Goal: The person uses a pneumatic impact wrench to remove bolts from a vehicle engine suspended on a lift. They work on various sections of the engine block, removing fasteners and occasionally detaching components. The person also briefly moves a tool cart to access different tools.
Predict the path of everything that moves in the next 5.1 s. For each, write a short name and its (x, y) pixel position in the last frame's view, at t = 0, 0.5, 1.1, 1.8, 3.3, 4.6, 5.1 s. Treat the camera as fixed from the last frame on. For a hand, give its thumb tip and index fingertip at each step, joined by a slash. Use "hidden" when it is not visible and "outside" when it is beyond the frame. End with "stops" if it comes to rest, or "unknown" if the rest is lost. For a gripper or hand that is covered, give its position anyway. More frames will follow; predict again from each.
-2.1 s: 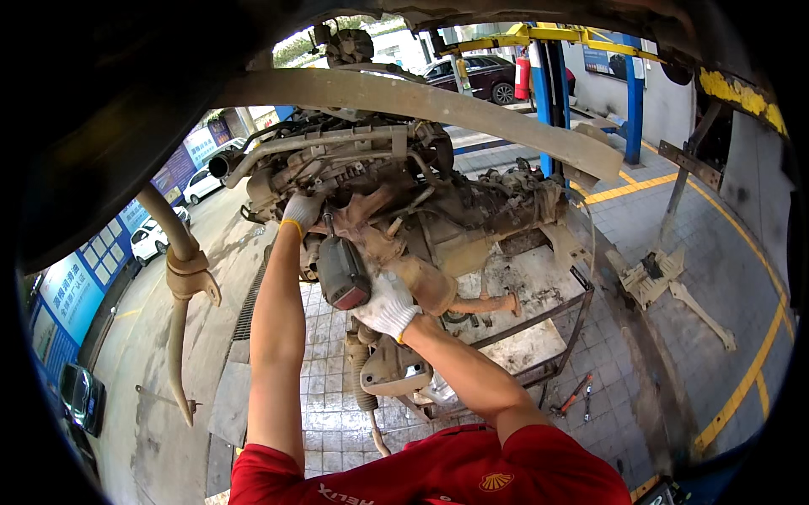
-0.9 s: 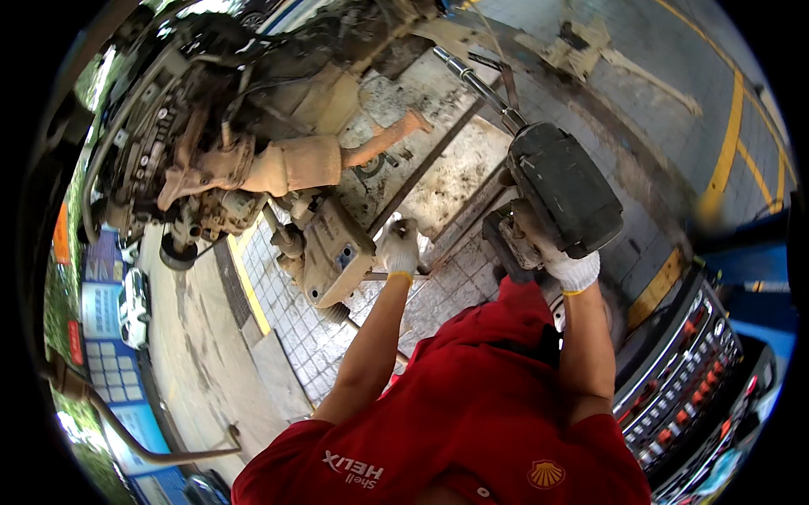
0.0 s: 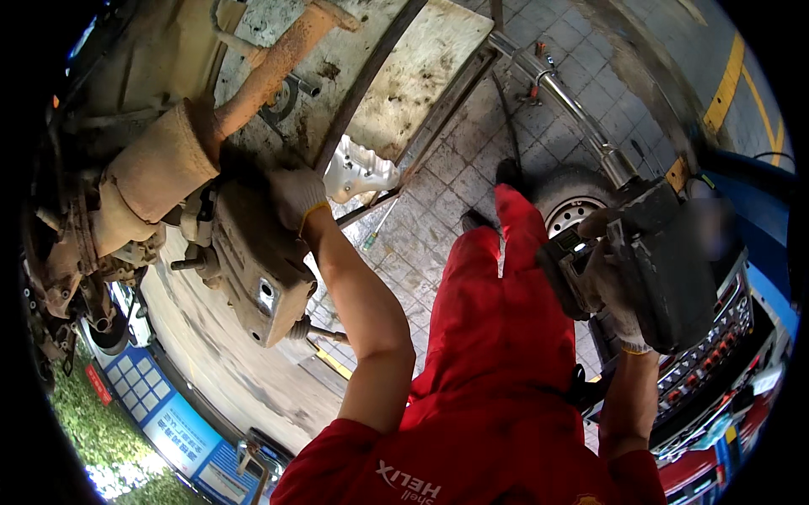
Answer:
black cordless impact wrench with socket extension: (657, 263) (624, 203) (588, 198) (443, 362) (82, 346) (90, 332) (92, 345)
left hand: (295, 162)/(284, 171) (385, 186)/(392, 191) (345, 183)/(338, 187) (305, 258)/(361, 229) (66, 279)/(50, 265) (82, 258)/(54, 245) (87, 284)/(49, 267)
right hand: (607, 272)/(607, 247) (579, 203)/(565, 187) (554, 192)/(552, 182) (437, 337)/(411, 276) (88, 298)/(70, 263) (83, 288)/(56, 246) (92, 291)/(62, 257)

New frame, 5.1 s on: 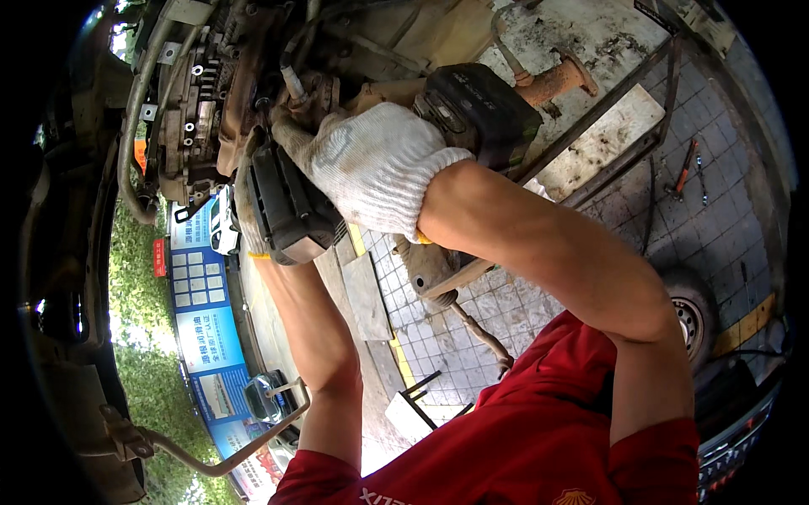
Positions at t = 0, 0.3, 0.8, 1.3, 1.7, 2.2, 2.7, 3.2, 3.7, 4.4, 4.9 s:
black cordless impact wrench with socket extension: (288, 202) (292, 197) (301, 200) (306, 185) (305, 195) (307, 197) (314, 191) (311, 207) (321, 205) (347, 219) (429, 343)
left hand: (320, 155)/(288, 117) (333, 151)/(296, 108) (342, 153)/(301, 108) (311, 155)/(290, 128) (328, 146)/(288, 123) (315, 124)/(288, 116) (319, 160)/(300, 154) (348, 247)/(345, 238) (338, 248)/(339, 238) (252, 131)/(264, 122) (235, 176)/(256, 145)
right hand: (327, 163)/(303, 121) (328, 158)/(305, 121) (342, 159)/(315, 118) (357, 154)/(307, 115) (363, 168)/(301, 122) (370, 179)/(297, 119) (360, 147)/(324, 115) (384, 172)/(302, 111) (387, 178)/(326, 119) (405, 205)/(338, 146) (449, 310)/(403, 261)

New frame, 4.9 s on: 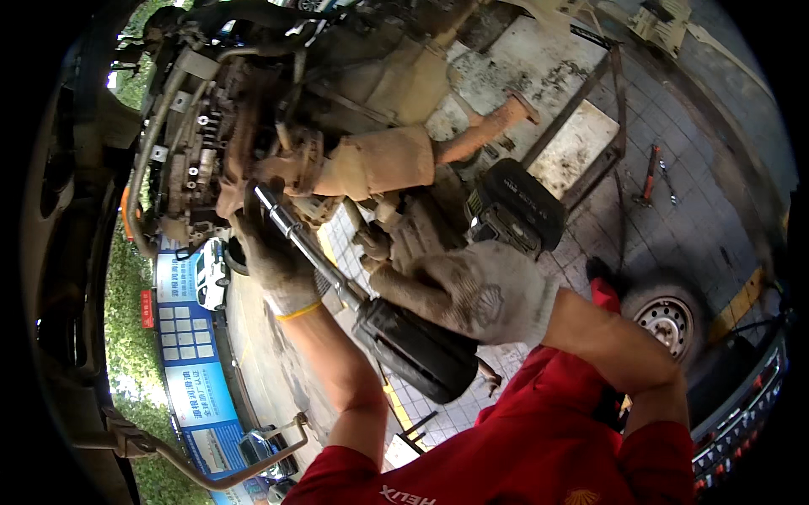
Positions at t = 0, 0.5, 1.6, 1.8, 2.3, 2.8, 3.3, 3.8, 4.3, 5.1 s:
black cordless impact wrench with socket extension: (411, 346) (530, 425) (576, 403) (537, 435) (401, 410) (342, 353) (362, 345) (303, 269) (299, 226) (307, 214)
left hand: (239, 210)/(255, 185) (429, 261)/(444, 258) (510, 255)/(533, 252) (466, 274)/(493, 282) (255, 276)/(264, 292) (268, 329)/(296, 298) (298, 333)/(320, 303) (260, 243)/(275, 233) (244, 214)/(273, 192) (245, 208)/(290, 194)
right hand: (424, 312)/(382, 273) (543, 405)/(531, 384) (578, 401)/(582, 368) (542, 421)/(542, 396) (396, 423)/(379, 400) (325, 377)/(331, 347) (346, 357)/(344, 337) (284, 313)/(291, 273) (279, 266)/(286, 234) (307, 229)/(312, 208)

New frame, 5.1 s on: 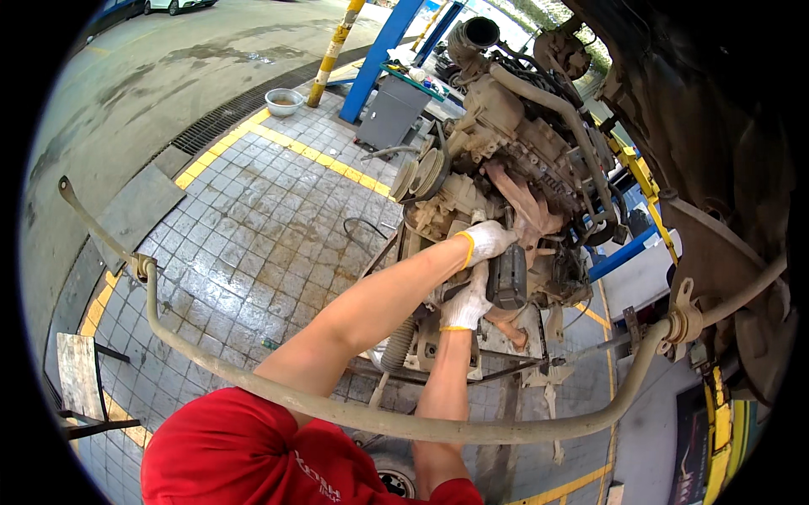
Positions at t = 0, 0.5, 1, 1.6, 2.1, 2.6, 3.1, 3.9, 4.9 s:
black cordless impact wrench with socket extension: (507, 274) (509, 282) (502, 281) (513, 295) (504, 331) (516, 350) (540, 348) (550, 306) (535, 270)
left hand: (529, 235)/(505, 247) (509, 249)/(509, 251) (517, 215)/(504, 211) (513, 234)/(510, 237) (504, 213)/(486, 213) (465, 200)/(463, 200) (412, 238)/(415, 241) (321, 334)/(323, 332) (247, 463)/(274, 455)
right hand: (485, 266)/(486, 258) (480, 270)/(487, 263) (474, 269)/(482, 260) (495, 285)/(484, 277) (491, 323)/(476, 307) (502, 342)/(492, 328) (526, 340)/(519, 323) (529, 294)/(525, 279) (509, 261)/(504, 248)

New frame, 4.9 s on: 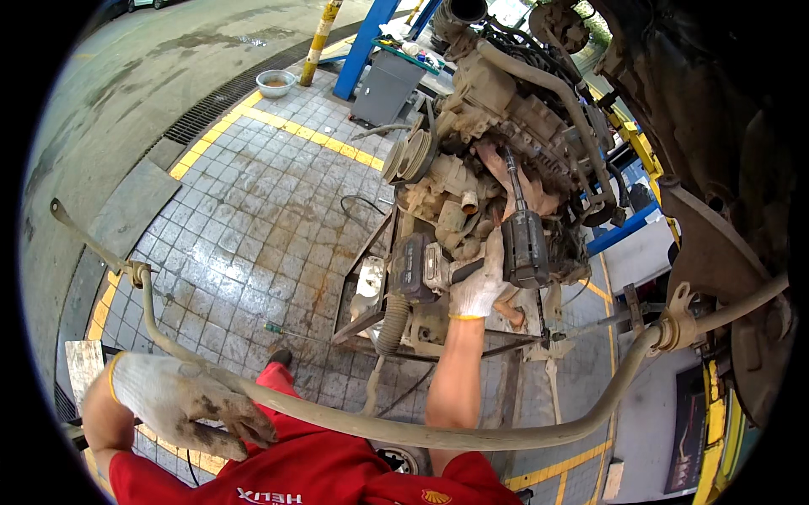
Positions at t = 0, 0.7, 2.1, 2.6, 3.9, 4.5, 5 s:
black cordless impact wrench with socket extension: (525, 247) (515, 225) (521, 238) (521, 241) (479, 308) (467, 240) (470, 243)
left hand: (244, 464)/(268, 453) (503, 190)/(464, 190) (505, 198)/(513, 197) (517, 197)/(516, 205) (449, 139)/(453, 147) (493, 182)/(465, 202) (490, 187)/(470, 203)
right hand: (496, 238)/(492, 225) (485, 212)/(490, 203) (490, 222)/(489, 216) (486, 226)/(483, 220) (446, 301)/(436, 294) (432, 235)/(444, 227) (445, 238)/(444, 233)

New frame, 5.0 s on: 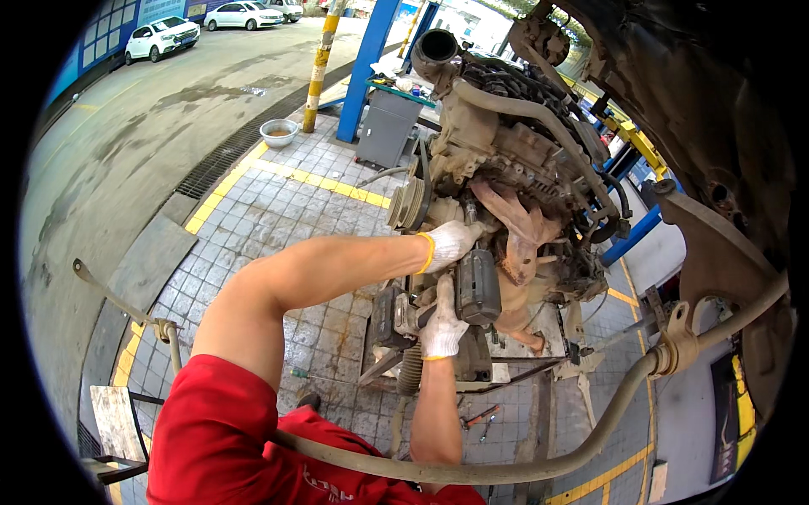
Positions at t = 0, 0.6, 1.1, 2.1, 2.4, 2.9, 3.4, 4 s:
black cordless impact wrench with socket extension: (477, 284) (476, 288) (471, 289) (485, 334) (538, 392) (568, 439) outside outside
left hand: (489, 227)/(473, 244) (472, 248)/(476, 239) (480, 238)/(473, 237) (459, 208)/(456, 201) (445, 223)/(430, 212) outside (402, 437)/(404, 438) (417, 334)/(419, 337)
right hand: (452, 282)/(451, 277) (433, 291)/(445, 280) (439, 282)/(444, 280) (461, 328)/(460, 315) (519, 389)/(505, 369) (550, 440)/(546, 413) outside outside

